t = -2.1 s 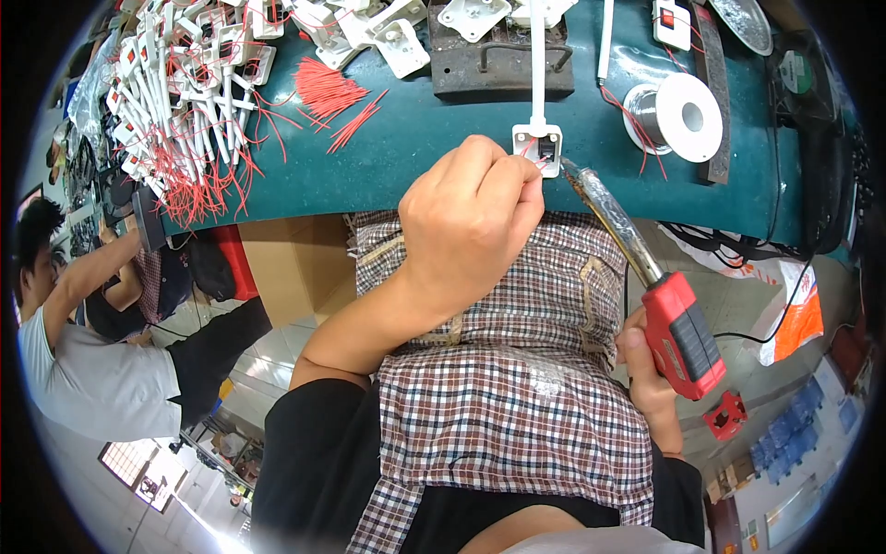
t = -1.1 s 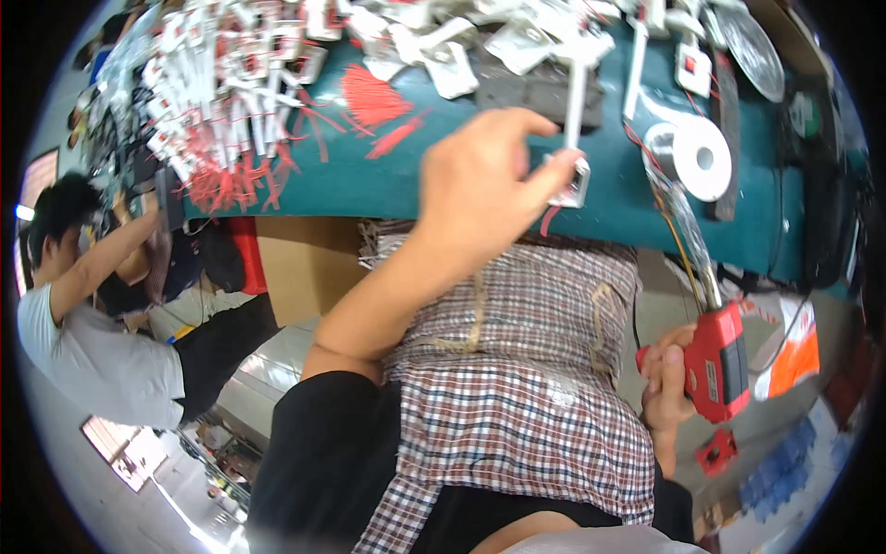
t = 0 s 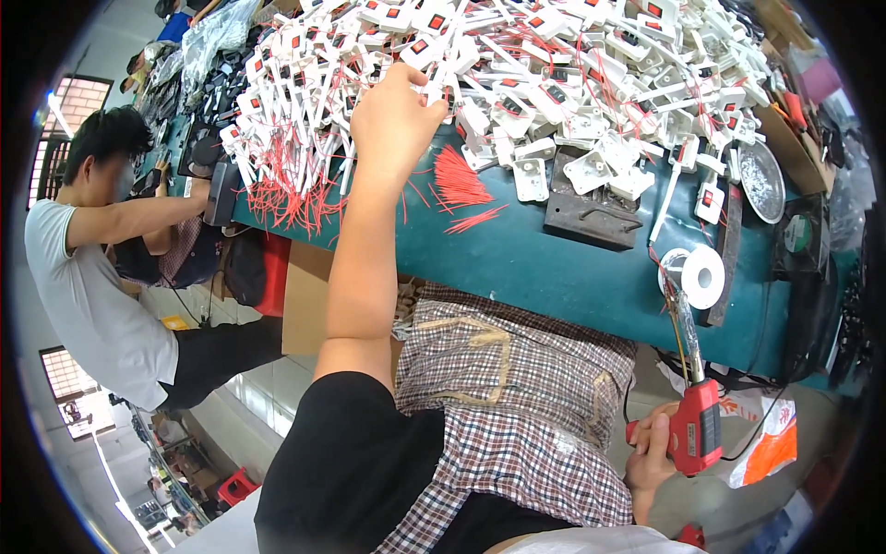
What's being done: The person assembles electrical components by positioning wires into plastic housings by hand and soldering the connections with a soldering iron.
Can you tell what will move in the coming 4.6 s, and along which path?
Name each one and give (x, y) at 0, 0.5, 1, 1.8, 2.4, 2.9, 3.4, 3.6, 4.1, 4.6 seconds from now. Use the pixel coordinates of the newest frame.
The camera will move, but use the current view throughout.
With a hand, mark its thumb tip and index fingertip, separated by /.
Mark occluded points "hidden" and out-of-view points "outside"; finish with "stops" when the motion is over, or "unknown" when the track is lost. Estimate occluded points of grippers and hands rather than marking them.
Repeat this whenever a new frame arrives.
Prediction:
red soldering gun: (695, 402) (693, 405) (696, 413) (696, 413) (694, 412) (677, 415) (663, 413) (659, 411) (652, 402) (652, 403)
white switch housing with tube: (435, 86) (460, 113) (580, 264) (593, 276) (601, 271) (602, 262) stops
left hand: (441, 104)/(415, 85) (482, 144)/(475, 117) (570, 291)/(567, 266) (569, 311)/(579, 308) (582, 310)/(585, 302) (592, 290)/(598, 286) (592, 286)/(592, 279) stops
right hand: (661, 412)/(654, 417) (657, 415)/(653, 419) (655, 421)/(655, 422) (654, 421)/(651, 423) (649, 420)/(646, 422) (634, 427)/(633, 431) (615, 432)/(624, 418) (609, 431)/(620, 417) stops

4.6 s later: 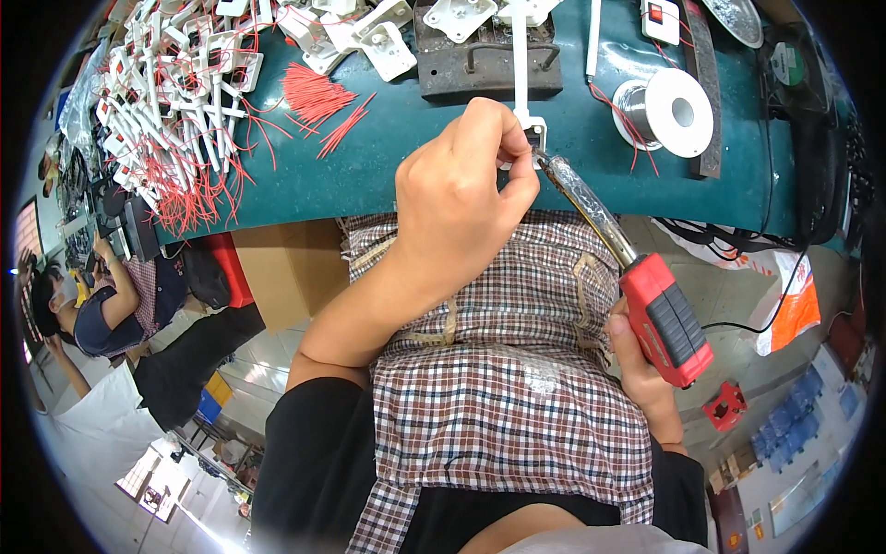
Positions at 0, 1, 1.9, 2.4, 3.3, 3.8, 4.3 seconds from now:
red soldering gun: (651, 288) (653, 287) (683, 298) (681, 297) (683, 299) (673, 302) (655, 294)
short red wire: hidden hidden hidden (338, 126) (350, 105) (519, 165) (529, 161)
left hand: (518, 153)/(510, 145) (519, 153)/(510, 145) (451, 120)/(434, 111) (347, 115)/(332, 119) (343, 99)/(341, 93) (501, 180)/(503, 171) (508, 168)/(510, 165)
right hand: (601, 323)/(611, 310) (603, 324)/(615, 311) (632, 322)/(636, 318) (632, 318)/(634, 316) (632, 322)/(635, 319) (624, 330)/(629, 321) (604, 327)/(614, 315)

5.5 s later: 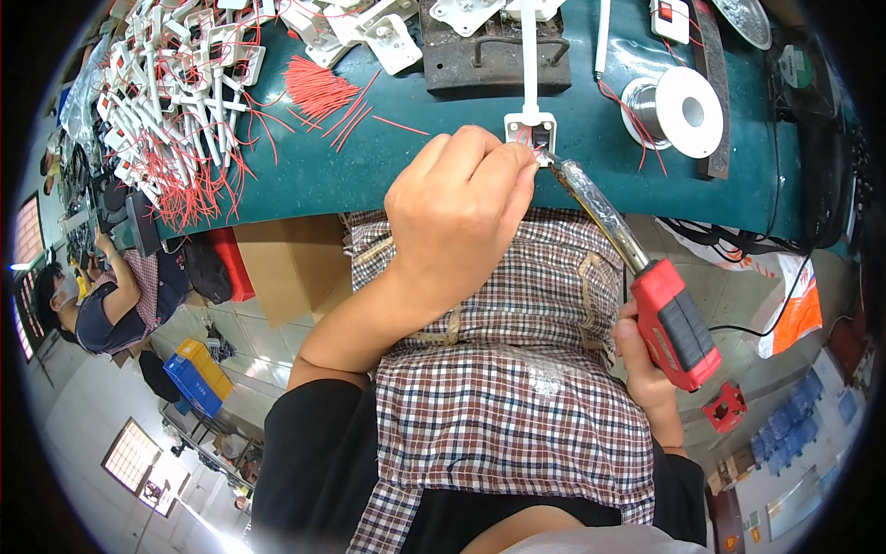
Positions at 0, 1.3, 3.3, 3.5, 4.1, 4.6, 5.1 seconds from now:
red soldering gun: (660, 294) (661, 291) (703, 299) (722, 299) (731, 305) (750, 323) (760, 321)
white switch housing with tube: (530, 115) (530, 115) (520, 110) (550, 99) hidden hidden hidden
white switch housing with tube: (605, 14) (605, 14) (605, 14) (605, 14) (605, 14) (602, 3) (651, 99)
short red wire: hidden (538, 157) hidden (522, 191) hidden hidden hidden
right hand: (608, 328)/(617, 318) (609, 325)/(620, 317) (647, 320)/(643, 322) (667, 309)/(665, 304) (681, 312)/(672, 312) (704, 325)/(692, 328) (718, 317)/(703, 322)

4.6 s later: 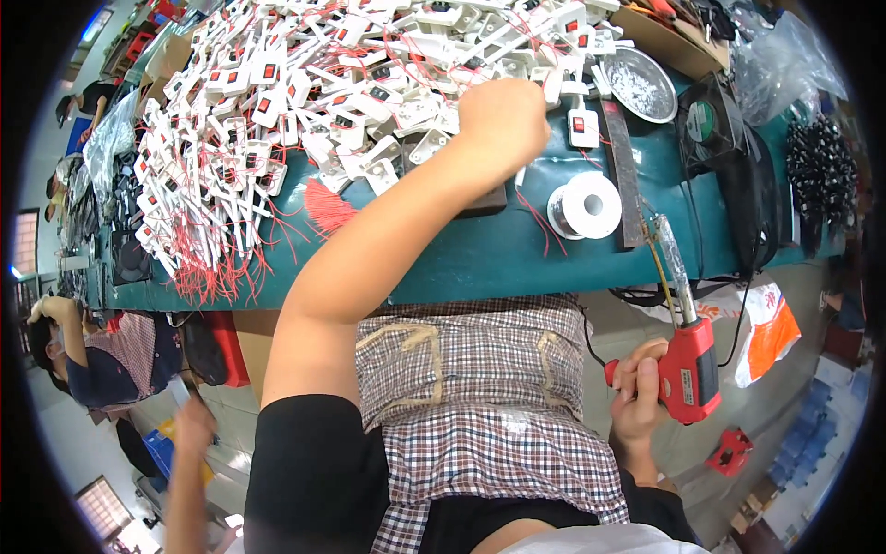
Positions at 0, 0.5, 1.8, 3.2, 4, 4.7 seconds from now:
red soldering gun: (688, 346) (696, 341) (536, 302) (556, 266) (542, 283) (602, 308)
white switch housing with tube: (533, 127) (539, 209) (475, 247) (463, 241) stops
left hand: (543, 124)/(515, 119) (490, 178)/(529, 154) (472, 279)/(456, 279) (453, 258)/(444, 256) (464, 267)/(460, 259) (463, 269)/(456, 264)
right hand: (645, 360)/(638, 366) (657, 350)/(646, 358) (484, 334)/(501, 286) (498, 289)/(536, 241) (479, 306)/(515, 265) (525, 336)/(542, 292)

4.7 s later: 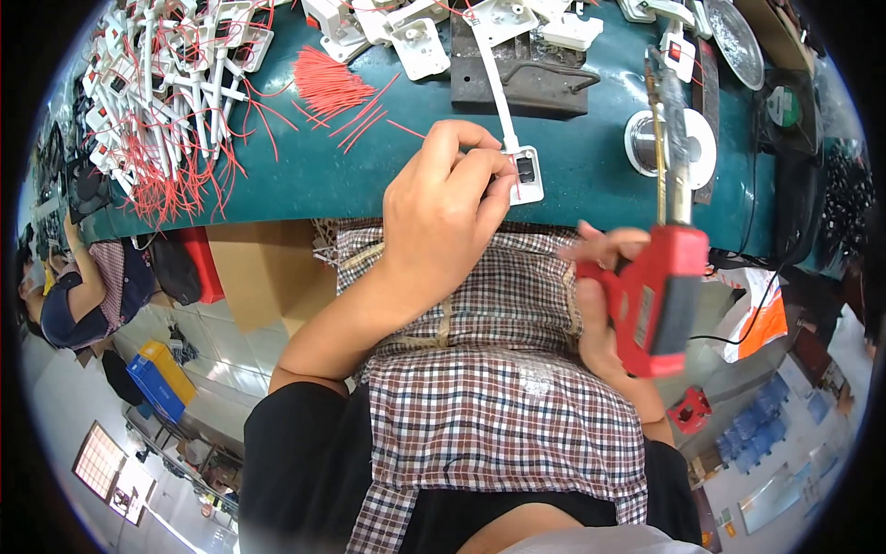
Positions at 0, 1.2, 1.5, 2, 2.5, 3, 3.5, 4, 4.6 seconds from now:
red soldering gun: (667, 270) (715, 321) (690, 331) (670, 321) (664, 317) (670, 321) (666, 316) (674, 318) (685, 321)
white switch housing with tube: (514, 150) (540, 164) (551, 150) stops
left hand: (501, 180)/(497, 174) (518, 197)/(518, 186) (530, 184)/(532, 173) (531, 185)/(530, 175) stops
right hand: (569, 278)/(604, 232) (663, 347)/(675, 317) (638, 351)/(647, 340) (624, 348)/(635, 334) (618, 347)/(632, 331) (622, 350)/(636, 332) (623, 346)/(635, 332) (628, 348)/(640, 334) (633, 349)/(645, 332)

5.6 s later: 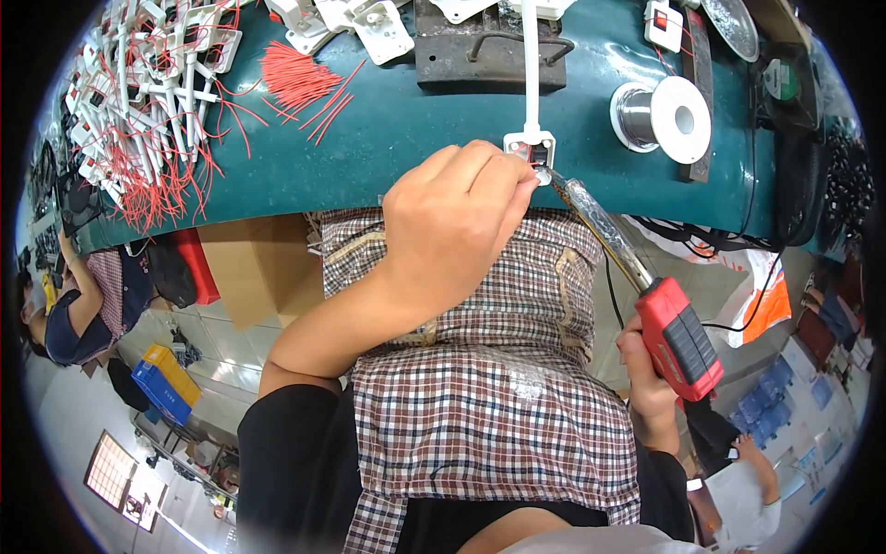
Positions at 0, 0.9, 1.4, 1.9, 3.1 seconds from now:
red soldering gun: (664, 310) (669, 309) (665, 308) (688, 313) (710, 293)
left hand: (521, 182)/(516, 179) (524, 182)/(521, 173) (522, 181)/(519, 171) (522, 183)/(519, 174) (132, 60)/(147, 35)
right hand: (616, 343)/(627, 327) (617, 340)/(629, 325) (617, 338)/(628, 324) (641, 331)/(648, 325) (670, 310)/(666, 308)

